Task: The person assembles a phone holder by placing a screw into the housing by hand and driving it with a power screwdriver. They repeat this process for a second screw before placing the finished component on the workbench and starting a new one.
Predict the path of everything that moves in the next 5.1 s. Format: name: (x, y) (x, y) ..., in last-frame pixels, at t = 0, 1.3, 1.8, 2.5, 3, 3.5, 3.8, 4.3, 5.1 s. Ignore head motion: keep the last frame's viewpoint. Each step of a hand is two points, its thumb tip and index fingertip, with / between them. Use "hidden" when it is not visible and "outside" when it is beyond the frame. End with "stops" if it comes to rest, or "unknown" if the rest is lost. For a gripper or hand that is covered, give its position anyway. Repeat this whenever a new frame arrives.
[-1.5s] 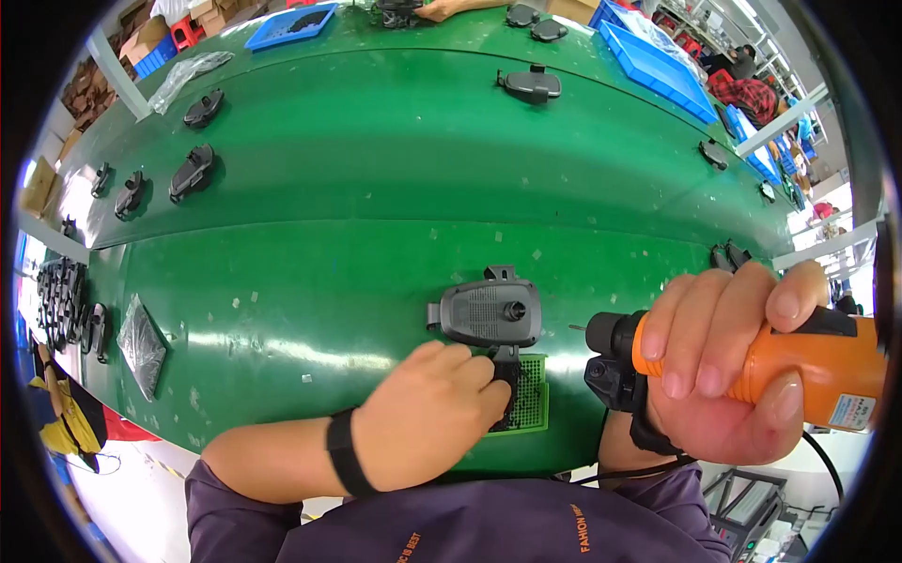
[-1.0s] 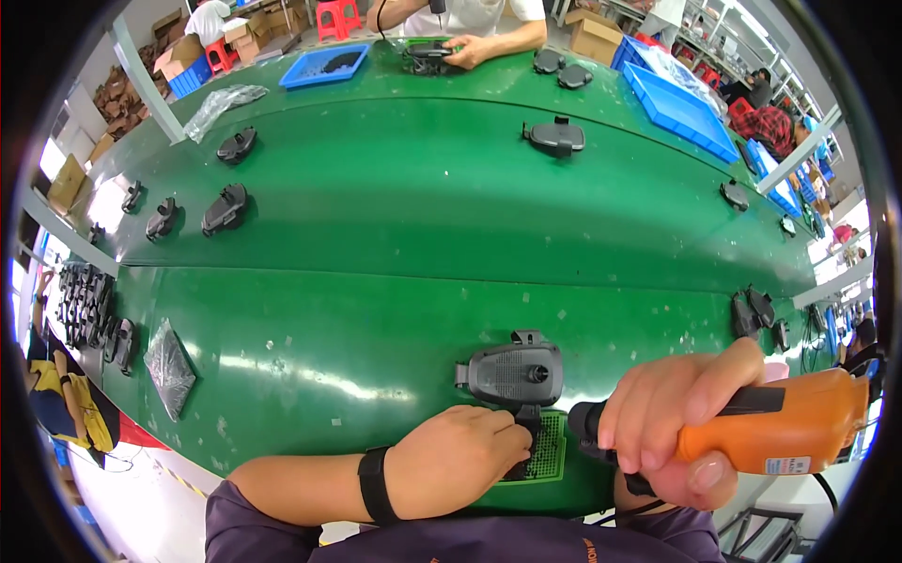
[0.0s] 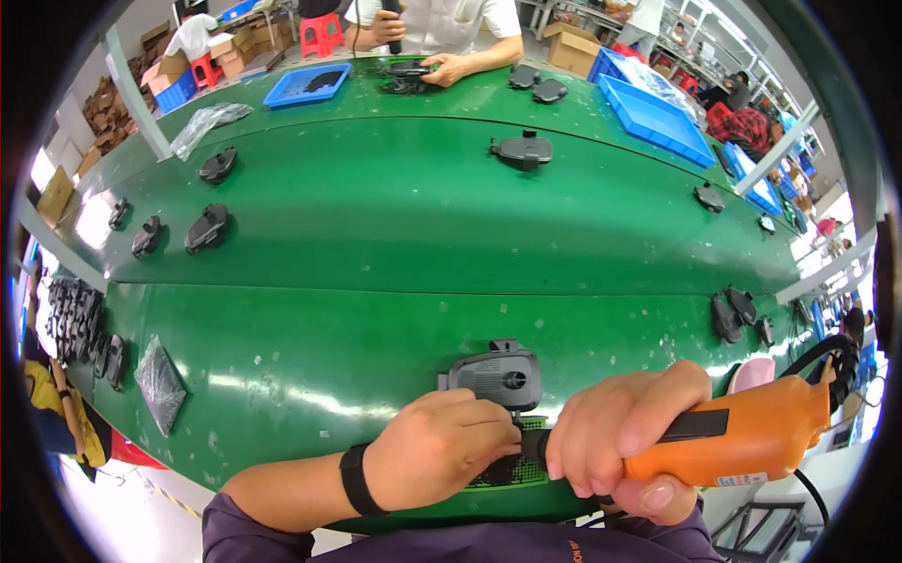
orange power screwdriver: (693, 442) (609, 302) (590, 285) (728, 415) (762, 468) stops
black phone holder: (493, 380) (481, 381) (484, 379) (502, 352) (322, 205) (350, 200) stops
black phone holder: (724, 318) (724, 318) (724, 318) (724, 318) (724, 318) (743, 295) (698, 267) (577, 341) (567, 352)
left hand: (509, 451)/(510, 439) (490, 408)/(479, 354) (488, 404)/(477, 357) (468, 358)/(471, 312) (301, 206)/(297, 201) (396, 205)/(393, 172) (491, 260)/(498, 220) (544, 341)/(532, 321) (513, 417)/(516, 387)
right hand: (639, 498)/(637, 426) (525, 322)/(519, 276) (473, 322)/(496, 296) (728, 475)/(723, 361) (699, 268)/(707, 257) (739, 301)/(745, 296) (699, 282)/(696, 267) (611, 335)/(598, 305) (653, 324)/(643, 307)

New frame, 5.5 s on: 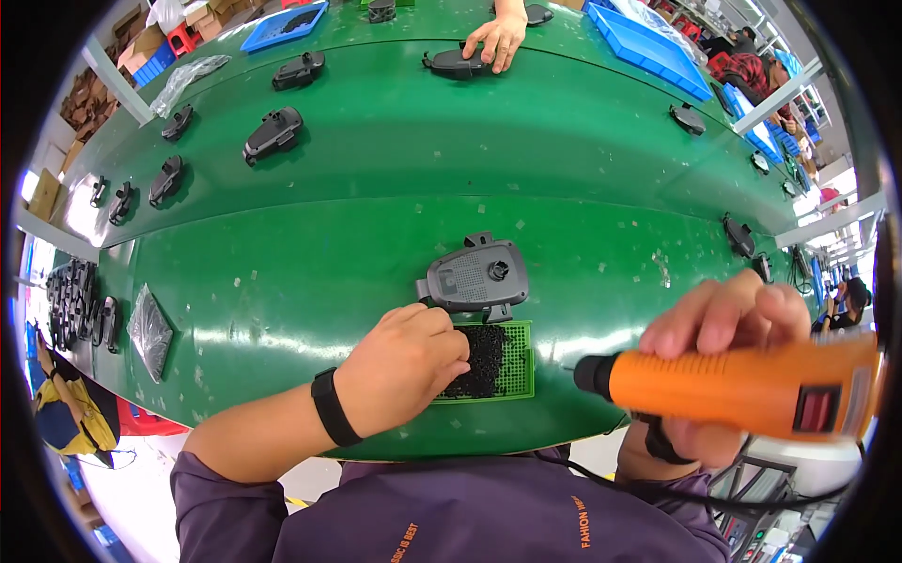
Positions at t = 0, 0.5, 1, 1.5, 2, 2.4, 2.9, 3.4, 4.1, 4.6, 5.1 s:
orange power screwdriver: (736, 386) (728, 259) (701, 277) (707, 298) (666, 193) (644, 189) (640, 203) (707, 223) (705, 298) (692, 309) (702, 292)
black phone holder: (476, 276) (476, 276) (476, 276) (476, 276) (483, 271) (484, 267) (492, 260) (500, 244) stops
left hand: (455, 366)/(456, 357) (485, 312)/(490, 299) (496, 301)/(522, 265) (501, 313)/(530, 266) (455, 316)/(480, 264) (460, 317)/(482, 266) (467, 310)/(488, 263) (482, 323)/(500, 283) (494, 359)/(492, 345) (498, 350)/(498, 335) (502, 341)/(515, 293)
right hand: (701, 485)/(770, 261) (720, 323)/(714, 119) (760, 293)/(719, 166) (742, 323)/(711, 193) (636, 174)/(612, 132) (611, 175)/(587, 141) (597, 191)/(581, 170) (724, 221)/(678, 128) (695, 326)/(663, 232) (695, 338)/(656, 251) (731, 313)/(687, 220)

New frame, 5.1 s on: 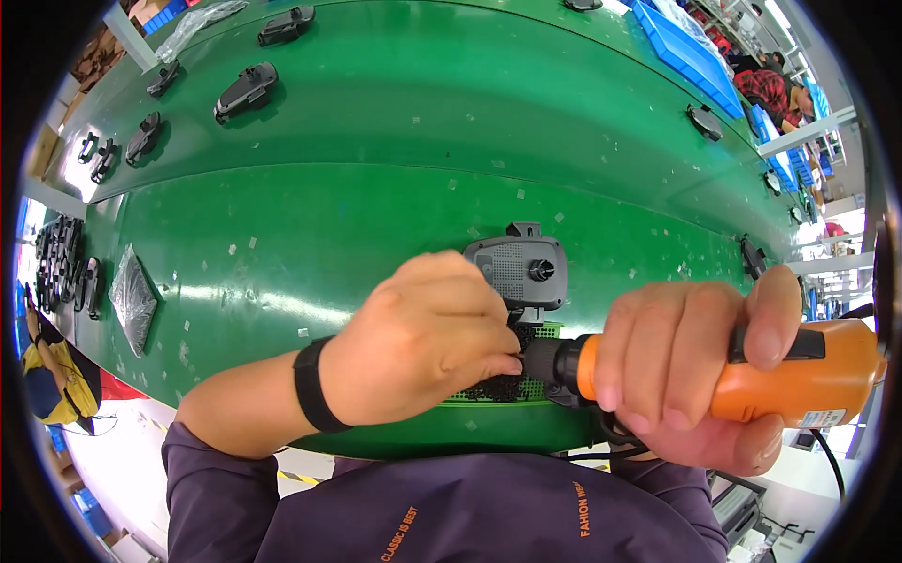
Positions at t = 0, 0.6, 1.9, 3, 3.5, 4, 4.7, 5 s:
orange power screwdriver: (726, 370) (647, 277) (616, 306) (747, 371) (747, 376) (757, 380) (757, 377) (767, 391)
black phone holder: (513, 273) (495, 268) (470, 280) (522, 276) stops
left hand: (493, 371)/(516, 326) (469, 311)/(494, 235) (451, 319)/(477, 245) (481, 371)/(502, 343) (500, 378)/(543, 332) (510, 372)/(556, 326) stops
right hand: (755, 465)/(754, 339) (667, 323)/(607, 187) (641, 376)/(609, 245) (771, 442)/(764, 338) (773, 440)/(769, 346) (772, 452)/(772, 358) (772, 447)/(776, 356) (751, 472)/(763, 376)

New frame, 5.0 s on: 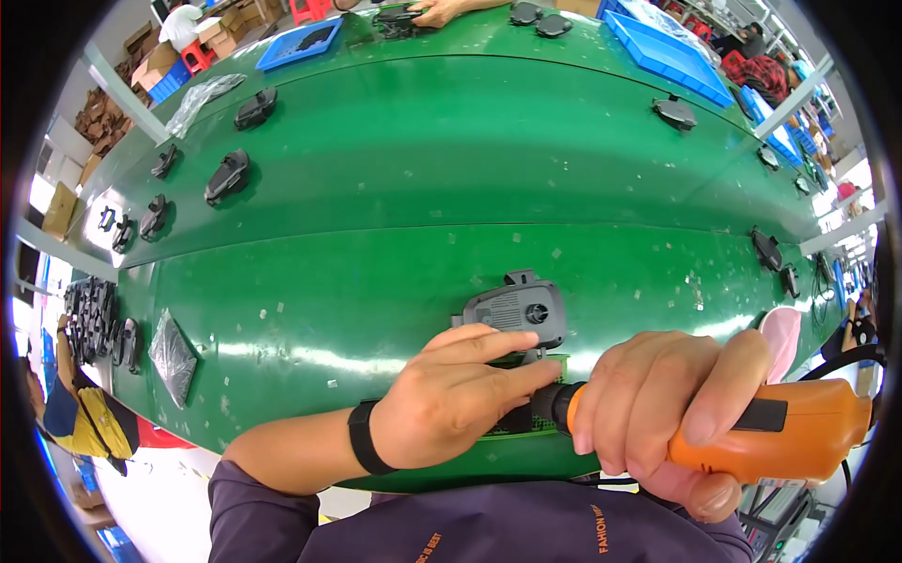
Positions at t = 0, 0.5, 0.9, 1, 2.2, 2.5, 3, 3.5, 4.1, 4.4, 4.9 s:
orange power screwdriver: (719, 424) (733, 307) (716, 305) (719, 304) (733, 316) (737, 318) (798, 331) (774, 325) (775, 335) (777, 331) (670, 153)
black phone holder: (512, 315) (524, 312) (528, 314) (530, 313) (548, 311) (551, 311) (560, 304) (560, 304) (560, 304) (560, 304) (549, 308)
left hand: (511, 402)/(545, 361) (494, 357)/(521, 311) (503, 356)/(525, 313) (505, 357)/(527, 313) (521, 352)/(547, 309) (527, 354)/(550, 307) (514, 419)/(529, 401) (547, 403)/(551, 386) (557, 390)/(568, 370) (559, 375)/(566, 330) (552, 339)/(531, 286)
right hand: (701, 510)/(710, 409) (698, 329)/(670, 257) (681, 328)/(652, 267) (701, 328)/(671, 266) (719, 341)/(694, 288) (722, 339)/(698, 284) (816, 398)/(799, 232) (797, 380)/(764, 252) (826, 387)/(795, 269) (834, 369)/(796, 249) (619, 169)/(597, 129)

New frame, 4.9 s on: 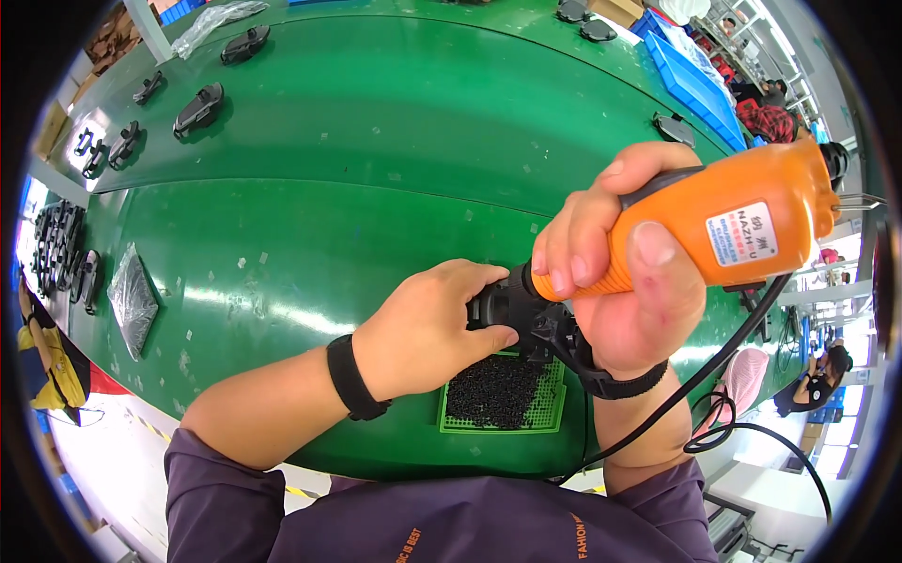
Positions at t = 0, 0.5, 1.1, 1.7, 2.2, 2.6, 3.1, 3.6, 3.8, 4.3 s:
orange power screwdriver: (684, 232) (648, 221) (779, 374) (758, 507) (758, 507) (758, 507) (758, 507) (758, 507) (758, 507) (791, 420)
black phone holder: (510, 307) (505, 314) (537, 325) (396, 72) (363, 76) stops
black phone holder: (674, 129) (674, 129) (674, 129) (674, 129) (664, 123) (623, 139) (552, 317) (536, 313) stops
left hand: (507, 337)/(495, 277) (507, 342)/(493, 296) (511, 331)/(503, 289) (371, 73)/(373, 72) (345, 62)/(323, 48) (538, 117)/(541, 59) (509, 315)/(502, 291) (489, 355)/(501, 326) (478, 397)/(491, 384) (519, 387)/(521, 381)
right hand: (626, 227)/(613, 167) (581, 214)/(565, 191) (750, 448)/(774, 318) (661, 152)/(680, 123) (665, 140)/(674, 122) (629, 164)/(623, 149) (568, 285)/(560, 256) (687, 270)/(667, 242) (761, 493)/(816, 336) (787, 448)/(802, 292)

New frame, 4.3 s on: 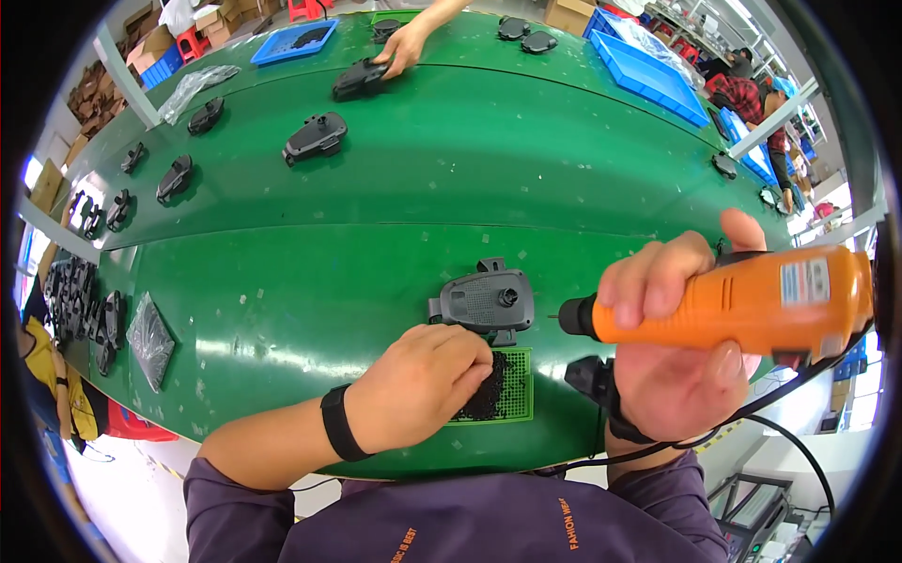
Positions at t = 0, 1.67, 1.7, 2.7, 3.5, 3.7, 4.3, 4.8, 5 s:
orange power screwdriver: (726, 305) (689, 218) (687, 216) (676, 224) (712, 289) (713, 292) (647, 241) (650, 272) (685, 267)
black phone holder: (485, 300) (519, 298) (520, 297) (535, 298) (544, 289) (544, 289) (537, 292) stops
left hand: (481, 376)/(481, 369) (489, 344)/(498, 335) (489, 343)/(498, 334) (510, 333)/(515, 328) (534, 337)/(538, 326) (528, 336)/(535, 321) (519, 330)/(526, 265) (521, 336)/(525, 271) (525, 331)/(527, 264)
right hand: (749, 349)/(721, 191) (671, 229)/(636, 181) (667, 228)/(634, 180) (651, 237)/(628, 207) (750, 353)/(711, 246) (755, 360)/(716, 240) (650, 281)/(605, 210) (624, 314)/(600, 250) (678, 302)/(639, 238)

